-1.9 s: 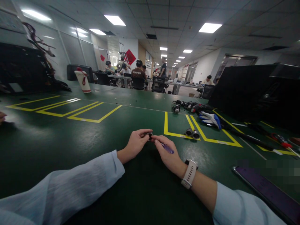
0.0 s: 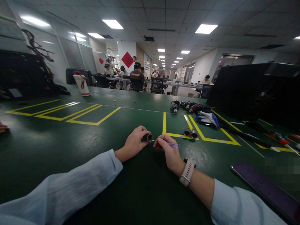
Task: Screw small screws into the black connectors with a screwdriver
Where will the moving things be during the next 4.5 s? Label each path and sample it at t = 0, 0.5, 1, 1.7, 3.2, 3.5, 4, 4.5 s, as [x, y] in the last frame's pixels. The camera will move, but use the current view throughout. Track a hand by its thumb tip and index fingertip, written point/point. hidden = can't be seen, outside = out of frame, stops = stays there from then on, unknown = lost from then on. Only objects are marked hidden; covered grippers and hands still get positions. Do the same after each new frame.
black connector with metal rim: [148, 137] [145, 140] [146, 143] [146, 143] [145, 141] [144, 142] [143, 141] [143, 139]
small purple screwdriver: [169, 145] [163, 148] [168, 144] [168, 143] [167, 146] [156, 144] [165, 144] [165, 146]
left hand: [147, 141]/[151, 135] [150, 144]/[148, 142] [152, 145]/[149, 145] [154, 146]/[149, 145] [149, 145]/[148, 144] [151, 146]/[148, 145] [151, 144]/[148, 144] [147, 142]/[146, 142]
right hand: [158, 139]/[156, 144] [152, 144]/[146, 144] [155, 140]/[150, 144] [158, 138]/[151, 141] [156, 139]/[149, 143] [156, 138]/[150, 141] [155, 138]/[148, 140] [154, 139]/[147, 141]

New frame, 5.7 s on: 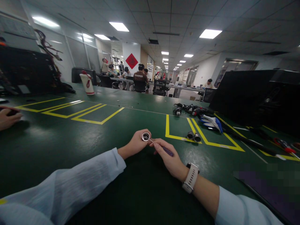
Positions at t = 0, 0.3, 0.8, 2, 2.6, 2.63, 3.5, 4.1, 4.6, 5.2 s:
black connector with metal rim: [146, 137] [147, 139] [148, 140] [149, 143] [151, 145] [151, 145] [147, 133] stops
small purple screwdriver: [165, 149] [167, 148] [171, 145] [170, 143] [172, 145] [172, 145] [173, 139] [178, 141] [168, 140] [171, 138]
left hand: [151, 142]/[150, 140] [152, 143]/[151, 142] [154, 144]/[152, 144] [154, 146]/[153, 147] [155, 146]/[151, 147] [155, 147]/[151, 147] [161, 155]/[155, 149] [159, 150]/[157, 150] [146, 126]/[149, 133] [151, 138]/[150, 133]
right hand: [156, 145]/[149, 145] [157, 143]/[151, 145] [160, 140]/[155, 144] [161, 139]/[157, 145] [161, 141]/[159, 147] [161, 142]/[159, 147] [173, 135]/[173, 136] [170, 135]/[170, 135] [158, 136]/[157, 136] [161, 134]/[164, 146]

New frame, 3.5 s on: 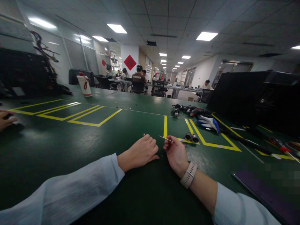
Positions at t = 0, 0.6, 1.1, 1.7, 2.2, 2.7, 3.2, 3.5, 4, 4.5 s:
small purple screwdriver: [171, 141] [176, 143] [165, 142] [168, 141] [164, 143] [171, 143] [162, 146] [159, 148] stops
left hand: [158, 157]/[153, 151] [157, 152]/[155, 152] [143, 128]/[146, 135] [148, 140]/[148, 135] [147, 138]/[147, 130] [147, 140]/[149, 131] stops
right hand: [170, 137]/[170, 138] [168, 137]/[167, 137] [155, 138]/[154, 138] [158, 136]/[161, 148] [155, 139]/[157, 152] [160, 137]/[160, 145] [154, 142]/[150, 140] [151, 144]/[146, 141] stops

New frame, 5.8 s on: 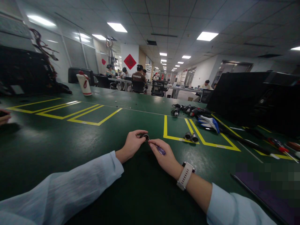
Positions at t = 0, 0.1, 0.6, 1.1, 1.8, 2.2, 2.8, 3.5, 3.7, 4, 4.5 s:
small purple screwdriver: [159, 149] [159, 149] [158, 148] [159, 149] [171, 143] [168, 143] [169, 145] [162, 147] [162, 147] [162, 148] [168, 147]
right hand: [150, 145]/[146, 142] [151, 145]/[146, 143] [151, 145]/[146, 141] [151, 146]/[145, 141] [161, 136]/[162, 147] [158, 137]/[160, 149] [158, 138]/[158, 147] [153, 143]/[148, 140] [153, 143]/[148, 142] [153, 143]/[148, 142] [157, 140]/[153, 148]

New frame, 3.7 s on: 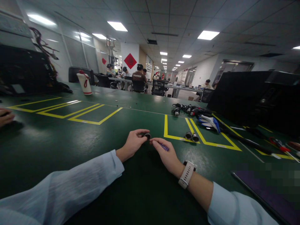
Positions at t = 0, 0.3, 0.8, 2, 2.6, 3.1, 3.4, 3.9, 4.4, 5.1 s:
small purple screwdriver: [163, 146] [163, 147] [169, 146] [168, 145] [165, 144] [164, 146] [163, 146] [168, 142] [171, 141] [176, 141]
left hand: [149, 138]/[150, 132] [148, 138]/[150, 132] [148, 137]/[149, 131] [148, 136]/[148, 130] [149, 137]/[149, 131] [148, 136]/[151, 132] [148, 136]/[151, 132] [146, 136]/[147, 129] [146, 136]/[147, 127] [154, 147]/[150, 142]
right hand: [153, 142]/[149, 141] [153, 142]/[148, 141] [158, 139]/[154, 147] [158, 139]/[155, 143] [156, 140]/[151, 139] [154, 141]/[150, 140] [154, 141]/[150, 140] [160, 138]/[156, 140] [163, 136]/[159, 138] [169, 131]/[168, 143]

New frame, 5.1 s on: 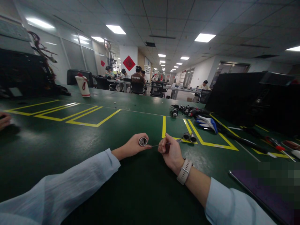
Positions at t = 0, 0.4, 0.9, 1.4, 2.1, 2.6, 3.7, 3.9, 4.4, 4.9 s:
small purple screwdriver: [172, 142] [165, 148] [165, 146] [165, 146] [164, 147] [161, 151] [166, 147] stops
left hand: [152, 148]/[147, 144] [150, 147]/[147, 147] [149, 147]/[147, 147] [149, 145]/[146, 145] [150, 147]/[147, 146] [149, 147]/[145, 149] stops
right hand: [166, 132]/[165, 144] [155, 139]/[151, 149] [156, 138]/[151, 146] [156, 137]/[151, 146] [155, 139]/[151, 147] [152, 142]/[150, 152] [155, 138]/[152, 148] stops

